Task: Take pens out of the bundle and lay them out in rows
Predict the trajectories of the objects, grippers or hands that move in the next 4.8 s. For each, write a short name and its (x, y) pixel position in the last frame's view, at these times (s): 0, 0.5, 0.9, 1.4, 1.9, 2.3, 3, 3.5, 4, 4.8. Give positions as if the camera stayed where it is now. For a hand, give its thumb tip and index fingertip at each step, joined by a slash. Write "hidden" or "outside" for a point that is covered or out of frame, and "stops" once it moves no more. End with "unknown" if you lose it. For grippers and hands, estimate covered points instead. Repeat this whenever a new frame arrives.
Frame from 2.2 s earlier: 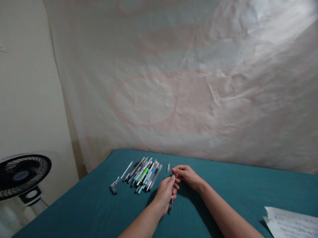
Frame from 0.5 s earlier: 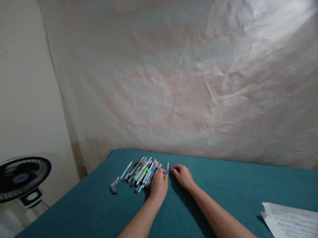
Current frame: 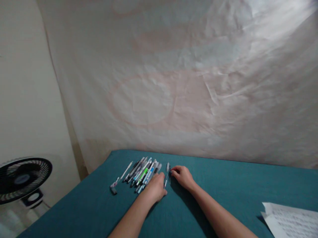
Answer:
frosted grey pen: (158, 169) (158, 169) (158, 169) (160, 171) (160, 169) (174, 175) (176, 197) (174, 200) (178, 202) (178, 199)
left hand: (165, 192)/(166, 180) (166, 186)/(165, 178) (158, 174)/(156, 173) (158, 177)/(156, 178) (159, 173)/(158, 177) (177, 178)/(175, 180) (176, 175)/(179, 178) (177, 176)/(177, 181) (181, 181)/(184, 182) (179, 180)/(183, 179)
right hand: (173, 171)/(171, 172) (173, 172)/(170, 173) (173, 171)/(171, 172) (174, 171)/(171, 172) (174, 168)/(172, 170) (180, 161)/(177, 168) (174, 170)/(178, 174) (174, 171)/(178, 175) (177, 162)/(178, 165) (176, 163)/(176, 163)

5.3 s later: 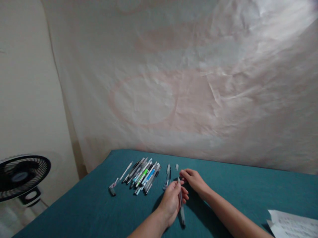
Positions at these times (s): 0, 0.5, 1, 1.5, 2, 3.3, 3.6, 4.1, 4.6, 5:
frosted grey pen: (181, 202) (185, 204) (190, 192) (190, 183) (191, 182) (192, 180) stops
left hand: (180, 182)/(183, 183) (183, 183)/(187, 187) (189, 189)/(193, 193) (188, 186)/(190, 198) (189, 190)/(188, 194) (184, 186)/(186, 195) (182, 182)/(186, 190) (185, 183)/(186, 192) (188, 184)/(186, 185) (186, 184)/(188, 193)
right hand: (181, 170)/(181, 176) (183, 182)/(184, 187) (192, 173)/(190, 179) (199, 169)/(197, 170) (202, 168)/(200, 170) (197, 171)/(194, 173) (198, 171)/(195, 172) stops

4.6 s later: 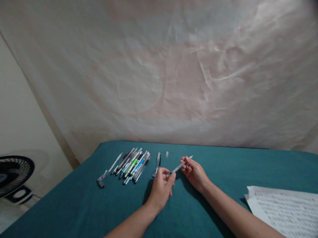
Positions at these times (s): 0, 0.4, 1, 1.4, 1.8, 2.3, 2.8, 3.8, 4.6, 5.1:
small dark pen tip: hidden hidden hidden hidden hidden hidden hidden (164, 160) (165, 156) (168, 153)
left hand: (172, 174)/(171, 174) (170, 174)/(172, 181) (172, 177)/(170, 177) (169, 173)/(173, 182) (171, 175)/(170, 179) (170, 174)/(172, 179) (169, 173)/(171, 183) (165, 162)/(166, 162) (167, 159)/(166, 158) (170, 153)/(168, 151)

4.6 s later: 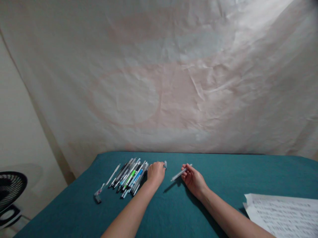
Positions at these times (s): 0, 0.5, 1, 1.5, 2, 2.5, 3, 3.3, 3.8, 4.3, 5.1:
frosted grey pen: (181, 173) (180, 173) (180, 173) (180, 173) (180, 173) (178, 175) (180, 170) (177, 171) (173, 177) (164, 178) (159, 177)
thin black ink refill: hidden hidden hidden hidden hidden (172, 186) (159, 176) (164, 172) (163, 176) stops
left hand: (165, 169)/(165, 168) (168, 162)/(166, 160) (166, 164)/(165, 164) (163, 168)/(163, 166) (173, 177)/(172, 181) (172, 190)/(170, 195) (152, 190)/(149, 198) (163, 182)/(161, 188) (159, 175)/(154, 177) (137, 177)/(137, 174) (142, 178)/(141, 175)
right hand: (186, 165)/(184, 166) (186, 165)/(184, 166) (186, 165)/(184, 166) (186, 165)/(184, 166) (185, 165)/(183, 167) (184, 165)/(182, 167) (185, 166)/(185, 165) (182, 169)/(182, 164) (178, 170)/(177, 165) (167, 167)/(169, 163) (169, 175)/(166, 176)

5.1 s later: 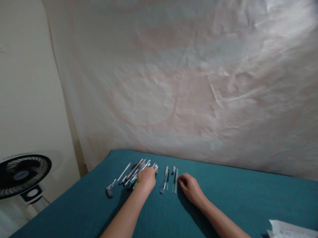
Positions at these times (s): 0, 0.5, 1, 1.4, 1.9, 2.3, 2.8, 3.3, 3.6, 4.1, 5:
pen with black grip: hidden hidden (165, 188) (192, 196) (184, 200) (184, 202) (184, 202) (184, 202) (185, 206) (190, 206) (189, 206)
left hand: (154, 179)/(153, 175) (156, 179)/(154, 177) (170, 181)/(168, 184) (194, 185)/(194, 191) (186, 179)/(189, 185) (185, 180)/(187, 188) (185, 181)/(186, 188) (185, 180)/(187, 187) (186, 181)/(190, 188) (189, 187)/(192, 190) (188, 186)/(191, 189)
right hand: (182, 181)/(178, 181) (182, 182)/(177, 182) (181, 176)/(179, 179) (188, 171)/(187, 177) (187, 174)/(191, 183) (186, 175)/(190, 184) (186, 175)/(189, 184) (186, 175)/(189, 184) (187, 173)/(188, 182) (181, 168)/(183, 170) unknown

